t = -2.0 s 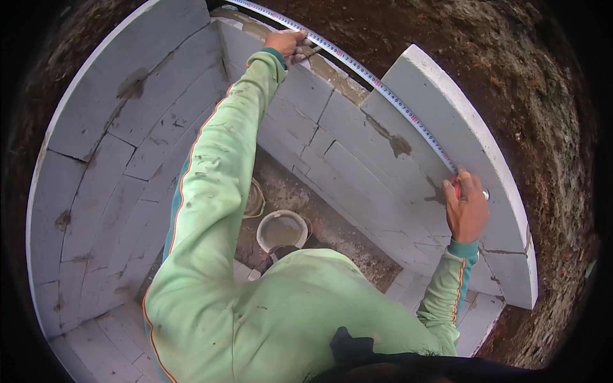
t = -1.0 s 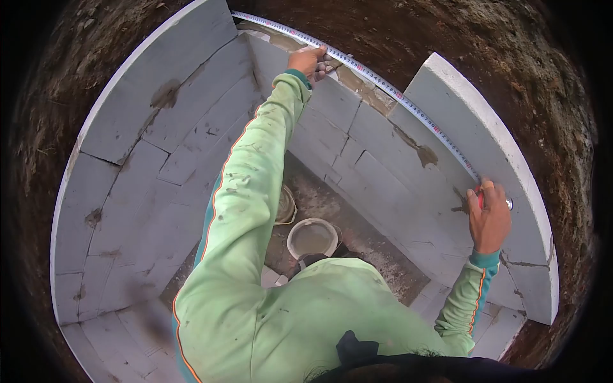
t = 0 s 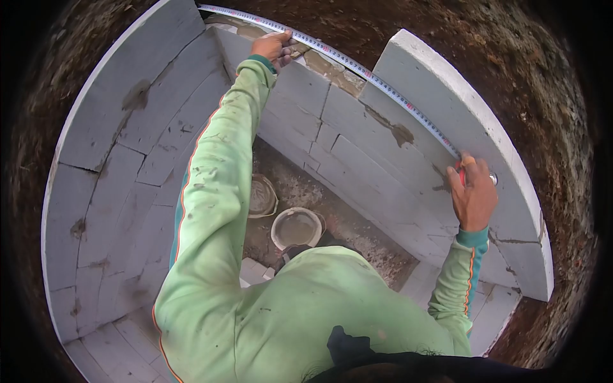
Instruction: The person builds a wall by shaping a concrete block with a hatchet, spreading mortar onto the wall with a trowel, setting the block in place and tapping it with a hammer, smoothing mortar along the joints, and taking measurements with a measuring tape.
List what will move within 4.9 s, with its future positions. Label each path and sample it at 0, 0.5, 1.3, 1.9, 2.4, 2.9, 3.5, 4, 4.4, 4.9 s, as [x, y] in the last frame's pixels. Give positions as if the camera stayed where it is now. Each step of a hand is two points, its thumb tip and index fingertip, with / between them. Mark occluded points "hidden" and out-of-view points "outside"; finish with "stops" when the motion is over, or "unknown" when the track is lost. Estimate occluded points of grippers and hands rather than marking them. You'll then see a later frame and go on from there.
red measuring tape: [465, 176] [464, 177] [454, 177] [451, 178] [449, 177] [447, 175] [447, 174] [443, 171] [442, 171] [349, 216]
left hand: [290, 32]/[290, 34] [290, 32]/[291, 36] [285, 43]/[287, 46] [283, 46]/[286, 48] [285, 45]/[288, 49] [287, 45]/[289, 51] [285, 42]/[287, 45] [279, 42]/[281, 46] [283, 40]/[284, 45] [342, 178]/[344, 182]
right hand: [454, 171]/[465, 154] [453, 171]/[463, 154] [444, 172]/[455, 156] [442, 173]/[453, 158] [440, 172]/[451, 157] [440, 172]/[451, 157] [439, 172]/[451, 156] [434, 168]/[444, 152] [433, 169]/[443, 153] [341, 220]/[355, 198]

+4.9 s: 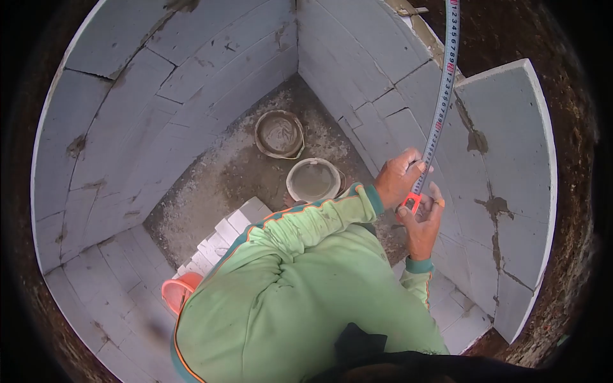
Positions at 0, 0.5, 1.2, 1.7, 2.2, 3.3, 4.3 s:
red measuring tape: [412, 203] [339, 194] [185, 139] [220, 61] [220, 34] [222, 34] [193, 64]
left hand: [419, 162]/[417, 167] [330, 187]/[330, 193] [199, 128]/[203, 135] [234, 31]/[254, 14] [239, 9]/outside [238, 8]/outside [221, 40]/[233, 36]
right hand: [405, 205]/[421, 186] [411, 139]/[398, 127] [383, 16]/[357, 29] [439, 15]/[426, 20] [446, 13]/[439, 20] [447, 15]/[440, 21] outside

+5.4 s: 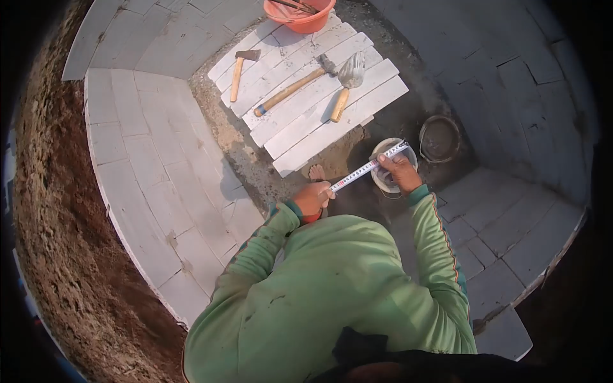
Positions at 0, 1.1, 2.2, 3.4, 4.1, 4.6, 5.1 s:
red measuring tape: [312, 213] [281, 180] [244, 171] [211, 167] stops
wooden-handled trowel: [349, 81] [399, 48] [395, 16] [269, 74] [298, 82] [266, 85] [299, 97]
white concrete block: [341, 125] [338, 124] [307, 102] [277, 109] [272, 109] [275, 109] [277, 108]
left hand: [329, 191]/[329, 199] [267, 165]/[271, 164] [225, 157]/[230, 156] [224, 154]/[227, 160] stops
right hand: [379, 158]/[375, 163] [393, 74]/[402, 71] [388, 41]/[399, 40] [281, 109]/[284, 95] [293, 128]/[304, 113] [276, 114]/[281, 100] [295, 139]/[310, 124]

